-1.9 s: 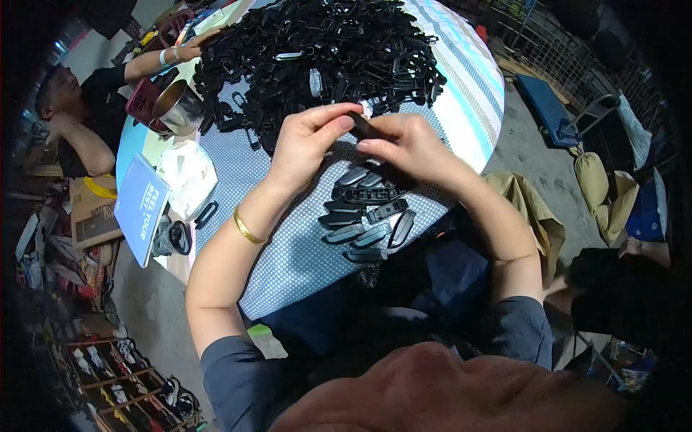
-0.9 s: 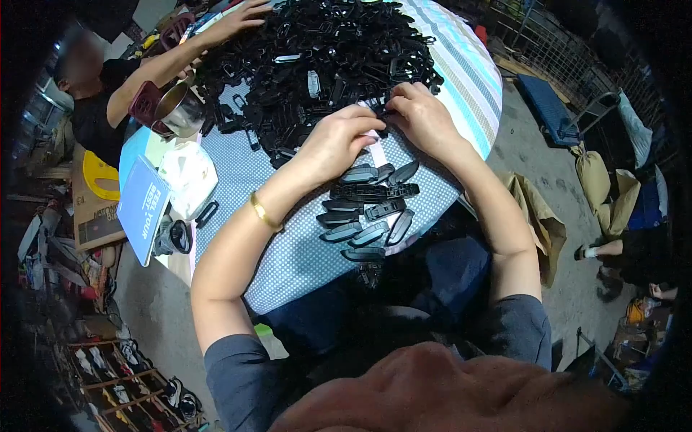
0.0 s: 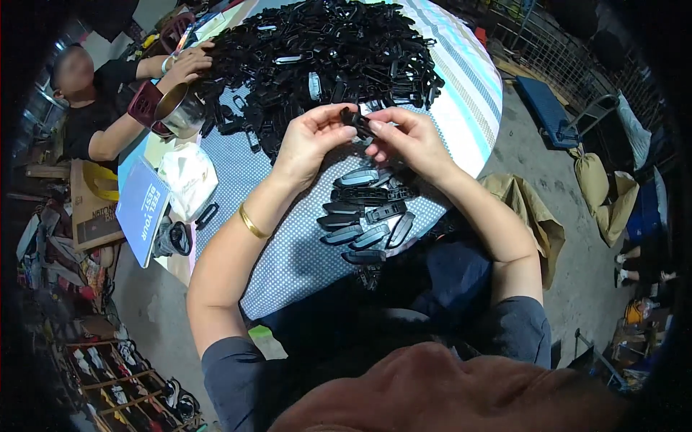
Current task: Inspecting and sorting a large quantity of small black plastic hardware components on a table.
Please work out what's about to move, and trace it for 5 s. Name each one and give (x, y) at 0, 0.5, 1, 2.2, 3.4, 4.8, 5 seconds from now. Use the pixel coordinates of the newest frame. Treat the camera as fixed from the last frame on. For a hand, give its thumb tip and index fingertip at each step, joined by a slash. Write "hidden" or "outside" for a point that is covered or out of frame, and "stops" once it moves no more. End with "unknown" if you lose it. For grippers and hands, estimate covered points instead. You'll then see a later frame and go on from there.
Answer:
black plastic buckle: hidden hidden hidden (344, 146) (335, 130) (343, 165) (338, 203)
left hand: (355, 134)/(355, 109) (352, 126)/(356, 104) (349, 123)/(362, 109) (344, 160)/(336, 137) (331, 145)/(333, 112) (346, 183)/(350, 157) (348, 172)/(348, 154)
right hand: (371, 129)/(360, 124) (368, 126)/(366, 120) (355, 147)/(359, 134) (376, 167)/(364, 155) (352, 135)/(348, 124) (387, 150)/(375, 130) (386, 156)/(373, 138)

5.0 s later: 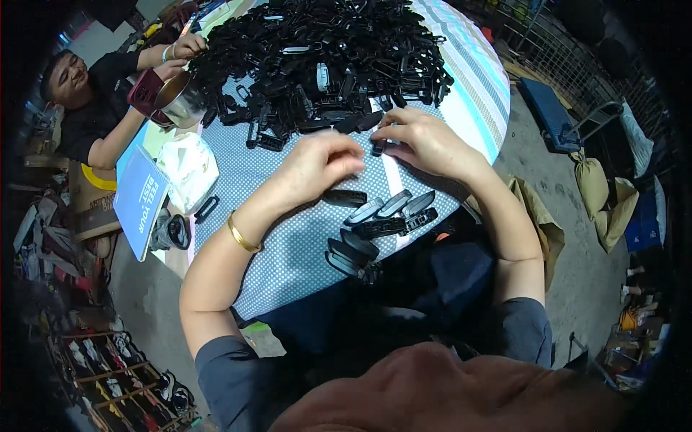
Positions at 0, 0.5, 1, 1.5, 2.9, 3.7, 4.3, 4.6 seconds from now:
black plastic buckle: (378, 146) (362, 124) (349, 124) (351, 129) (361, 197) stops
black plastic buckle: hidden hidden hidden hidden (340, 142) (334, 138) (343, 127) (346, 129)
left hand: (354, 169)/(355, 150) (345, 138)/(347, 119) (343, 138)/(344, 116) (345, 130)/(348, 110) (345, 153)/(342, 137) (333, 143)/(337, 127) (338, 133)/(339, 116) (331, 125)/(340, 108)
right hand: (392, 153)/(380, 134) (385, 137)/(369, 105) (363, 139)/(359, 114) (352, 145)/(360, 122) (372, 109)/(349, 93) (363, 142)/(353, 126) (351, 133)/(354, 124) (345, 151)/(346, 136)

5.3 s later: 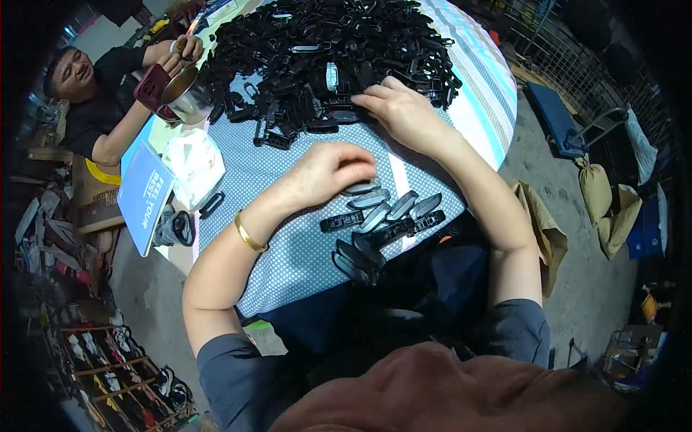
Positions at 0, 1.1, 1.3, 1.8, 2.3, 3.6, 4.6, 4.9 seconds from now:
black plastic buckle: hidden (348, 122) (349, 125) (355, 125) (355, 134) (351, 183) stops
black plastic buckle: hidden hidden hidden hidden hidden (360, 139) (353, 122) (353, 125)
left hand: (363, 171)/(366, 155) (351, 138)/(351, 111) (350, 139)/(352, 109) (339, 127)/(343, 103) (340, 130)/(349, 113) (358, 144)/(358, 126) (349, 134)/(348, 112) (333, 119)/(346, 105)
right hand: (377, 116)/(359, 98) (362, 137)/(357, 110) (362, 137)/(354, 114) (353, 145)/(355, 121) (353, 158)/(357, 137) (380, 121)/(369, 90) (358, 123)/(361, 117) (356, 142)/(356, 126)

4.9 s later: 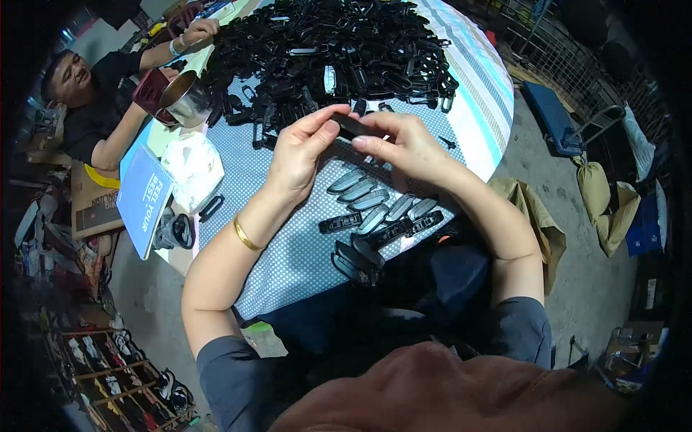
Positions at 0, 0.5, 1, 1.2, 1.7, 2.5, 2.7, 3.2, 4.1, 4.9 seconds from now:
black plastic buckle: (353, 126) (335, 162) (352, 184) stops
black plastic buckle: hidden hidden (339, 119) (344, 128) (352, 152) (351, 149) (349, 151) (352, 157) (346, 143) (346, 119)
left hand: (332, 120)/(345, 105) (344, 145)/(344, 127) (335, 133)/(338, 112) (338, 135)/(337, 119) (350, 160)/(354, 145) (351, 158)/(355, 139) (357, 159)/(360, 143) (365, 167)/(371, 152) (346, 144)/(345, 125) (337, 124)/(340, 107)
right hand: (355, 142)/(356, 127) (529, 146)/(486, 174) (613, 330)/(609, 336) unknown

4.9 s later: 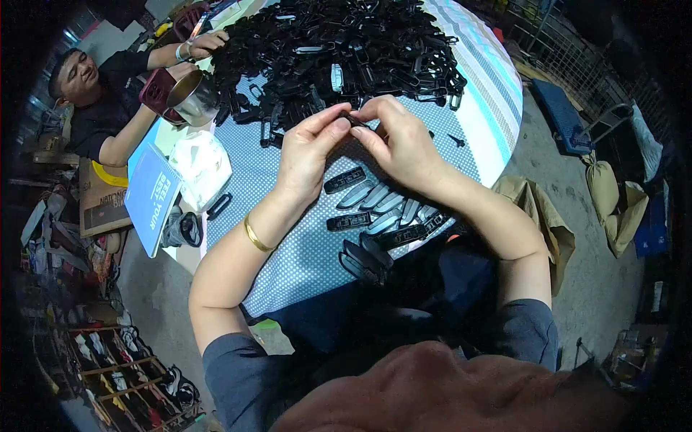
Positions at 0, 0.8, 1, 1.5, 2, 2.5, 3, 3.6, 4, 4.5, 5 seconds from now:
black plastic buckle: (353, 119) (351, 164) (351, 176) stops
black plastic buckle: hidden hidden (351, 141) (363, 132) (353, 121) (359, 126) (354, 136) (381, 197) stops
black plastic buckle: hidden hidden hidden hidden hidden hidden hidden (321, 108) (348, 118) (355, 122) (359, 124)
black plastic oval frame: hidden hidden hidden hidden hidden hidden hidden (387, 126) (376, 116) (367, 122) hidden
left hand: (343, 124)/(347, 107) (363, 167)/(363, 164) (348, 143)/(356, 131) (359, 142)/(367, 129) (349, 131)/(351, 110) (344, 123)/(351, 104) (345, 133)/(356, 115) (310, 127)/(322, 113) (338, 131)/(341, 112) (347, 131)/(348, 110) (343, 121)/(352, 105)
right hand: (356, 132)/(365, 115) (379, 122)/(361, 104) (381, 135)/(370, 117) (395, 126)/(388, 115) (366, 127)/(361, 121) (359, 138)/(363, 121) (362, 154)/(366, 138) (395, 133)/(396, 121) (385, 131)/(375, 109) (371, 136)/(365, 113) (356, 142)/(361, 115)

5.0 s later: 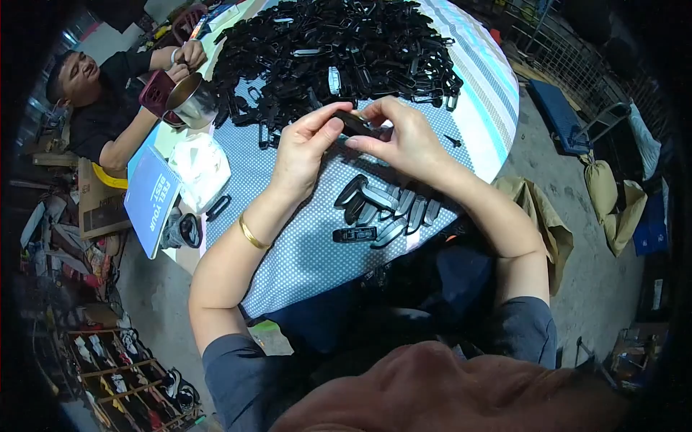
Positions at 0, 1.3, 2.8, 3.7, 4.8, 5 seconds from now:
black plastic buckle: (355, 124) (363, 174) stops
black plastic buckle: hidden (353, 123) (367, 127) (358, 161) stops
left hand: (340, 122)/(349, 106) (345, 131)/(352, 113) (349, 123)/(360, 108) (348, 128)/(352, 111) (357, 122)/(356, 100) (355, 124)/(353, 99)
right hand: (353, 143)/(358, 116) (400, 117)/(398, 104) (358, 145)/(362, 124) (406, 127)/(411, 115) (374, 117)/(368, 106) (373, 119)/(369, 106)

